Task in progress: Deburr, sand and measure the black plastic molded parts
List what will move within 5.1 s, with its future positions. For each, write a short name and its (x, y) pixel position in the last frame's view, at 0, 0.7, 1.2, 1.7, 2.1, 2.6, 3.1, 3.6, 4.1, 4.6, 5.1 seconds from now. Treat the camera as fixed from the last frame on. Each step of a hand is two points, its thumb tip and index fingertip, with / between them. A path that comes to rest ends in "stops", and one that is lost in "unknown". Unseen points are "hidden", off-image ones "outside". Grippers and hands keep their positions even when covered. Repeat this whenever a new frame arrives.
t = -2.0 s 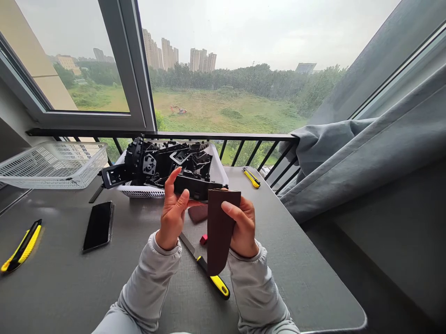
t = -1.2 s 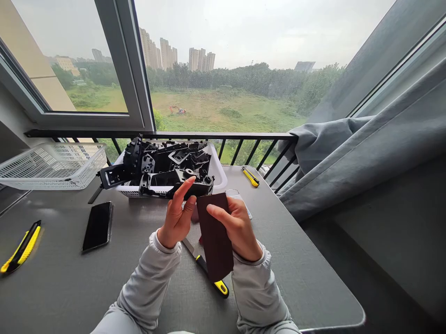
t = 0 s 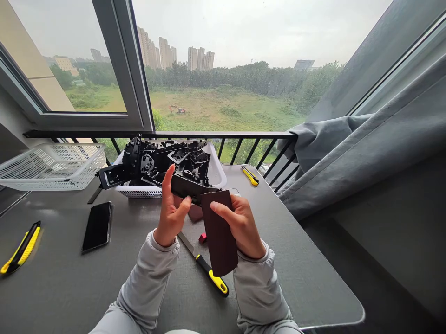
large maroon sandpaper sheet: (220, 232) (220, 237) (222, 233) (222, 230) (221, 228) (217, 231) (218, 238) (223, 240) stops
left hand: (193, 195)/(171, 165) (198, 201)/(173, 164) (198, 199)/(168, 164) (191, 195)/(180, 173) (199, 195)/(186, 178) (200, 195)/(184, 167) (193, 195)/(182, 177) (198, 204)/(184, 183) (199, 204)/(185, 183) (199, 205)/(185, 182) (197, 200)/(184, 183)

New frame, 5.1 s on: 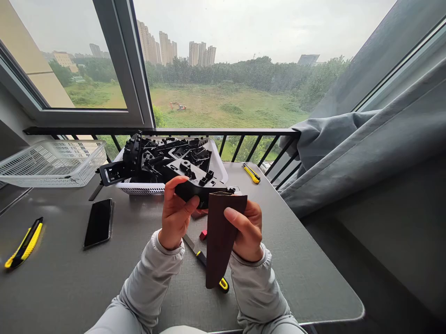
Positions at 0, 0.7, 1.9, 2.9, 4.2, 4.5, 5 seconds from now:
black plastic molded part: (195, 182) (191, 186) (183, 181) (195, 186) (192, 182) (192, 183) (189, 173)
large maroon sandpaper sheet: (223, 238) (219, 235) (219, 233) (231, 231) (219, 230) (218, 234) (215, 232)
left hand: (197, 197)/(185, 180) (188, 194)/(184, 180) (189, 196)/(188, 182) (198, 195)/(184, 170) (199, 191)/(180, 168) (199, 194)/(183, 167) (192, 186)/(182, 176)
right hand: (223, 208)/(215, 203) (216, 206)/(212, 207) (208, 204)/(208, 212) (230, 196)/(224, 195) (223, 199)/(217, 197) (223, 201)/(216, 199) (217, 200)/(211, 197)

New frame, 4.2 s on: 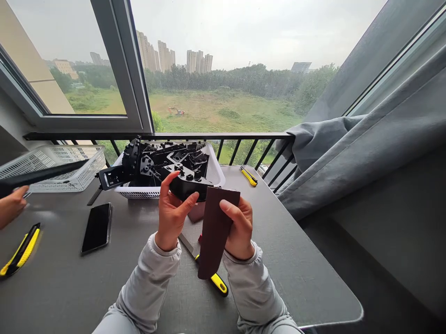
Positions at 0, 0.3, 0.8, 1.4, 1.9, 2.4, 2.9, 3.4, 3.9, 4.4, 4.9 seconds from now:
black plastic molded part: (190, 185) (190, 185) (187, 176) (184, 174) (184, 176) (184, 175) (187, 177) (188, 181) (184, 177) (177, 175) (179, 174)
large maroon sandpaper sheet: (217, 231) (216, 235) (212, 233) (209, 235) (210, 237) (209, 237) (222, 233) (222, 237) (213, 232) (216, 225) (212, 229)
left hand: (197, 194)/(179, 172) (197, 196)/(181, 170) (190, 188)/(180, 179) (185, 194)/(184, 194) (187, 194)/(186, 195) (186, 193)/(183, 195) (189, 190)/(178, 191) (195, 192)/(180, 190) (197, 192)/(185, 195) (191, 193)/(195, 188) (193, 195)/(198, 189)
right hand: (220, 201)/(214, 199) (220, 202)/(213, 200) (214, 201)/(209, 199) (202, 203)/(201, 208) (203, 206)/(203, 212) (202, 207)/(200, 213) (221, 199)/(215, 200) (220, 197)/(213, 200) (211, 200)/(206, 200) (211, 197)/(210, 202) (207, 201)/(209, 209)

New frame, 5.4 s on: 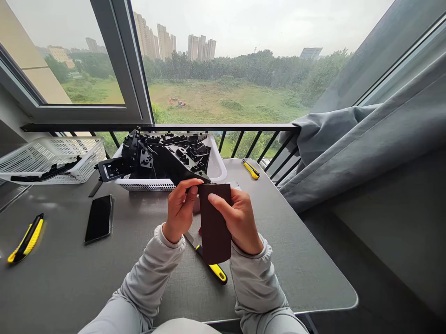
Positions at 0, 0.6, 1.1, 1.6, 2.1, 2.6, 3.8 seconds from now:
black plastic molded part: (180, 166) (179, 166) (182, 168) (192, 176) (198, 180) (195, 168) (173, 168)
large maroon sandpaper sheet: (215, 223) (216, 225) (223, 226) (223, 229) (224, 225) (222, 226) (214, 228)
left hand: (195, 188)/(202, 183) (193, 186)/(198, 182) (197, 185)/(186, 188) (198, 192)/(190, 184) (212, 201)/(203, 178) (210, 198)/(202, 180) (192, 183)/(193, 180)
right hand: (207, 194)/(212, 203) (207, 194)/(210, 203) (214, 191)/(211, 195) (218, 192)/(213, 193) (223, 188)/(217, 191) (220, 190)/(214, 191) (204, 200)/(208, 209)

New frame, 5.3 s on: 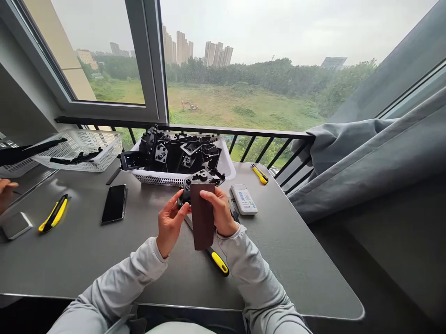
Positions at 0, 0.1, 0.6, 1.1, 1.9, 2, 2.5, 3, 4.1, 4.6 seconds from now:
black plastic molded part: (200, 183) (200, 187) (180, 201) (185, 209) (181, 215) (181, 216) (184, 216) (182, 214) (161, 222) (153, 230)
large maroon sandpaper sheet: (203, 216) (197, 222) (189, 250) (182, 254) (192, 248) (190, 250) (185, 255) (191, 252) (193, 263) (193, 256)
left hand: (187, 202)/(183, 189) (181, 204)/(178, 195) (163, 215)/(163, 210) (165, 221)/(170, 217) (174, 223)/(165, 220) (174, 223)/(163, 221) (171, 225)/(166, 223) (165, 222)/(159, 225) (184, 229)/(181, 226) (179, 228)/(181, 223)
right hand: (200, 191)/(199, 195) (194, 198)/(193, 200) (183, 227)/(186, 231) (178, 231)/(178, 235) (187, 226)/(188, 231) (185, 229)/(186, 234) (181, 235)/(184, 243) (187, 230)/(189, 236) (190, 236)/(185, 236) (188, 231)/(185, 232)

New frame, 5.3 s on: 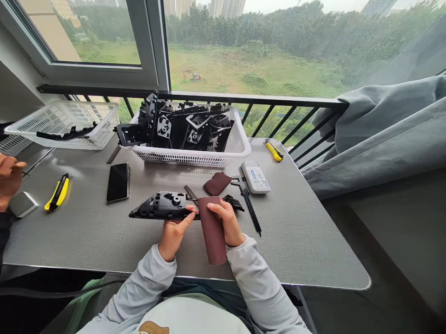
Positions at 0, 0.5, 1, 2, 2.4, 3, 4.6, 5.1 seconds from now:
black plastic molded part: (164, 207) (184, 211) (188, 202) (167, 190) (174, 193) (180, 195) hidden (188, 235)
large maroon sandpaper sheet: (213, 230) (224, 233) (217, 235) (203, 238) (207, 236) (218, 236) (212, 236) (205, 241)
left hand: (194, 213)/(192, 209) (195, 225)/(194, 224) (197, 219)/(198, 207) (182, 204)/(181, 203) (185, 205)/(181, 201) (185, 206)/(183, 202) unknown

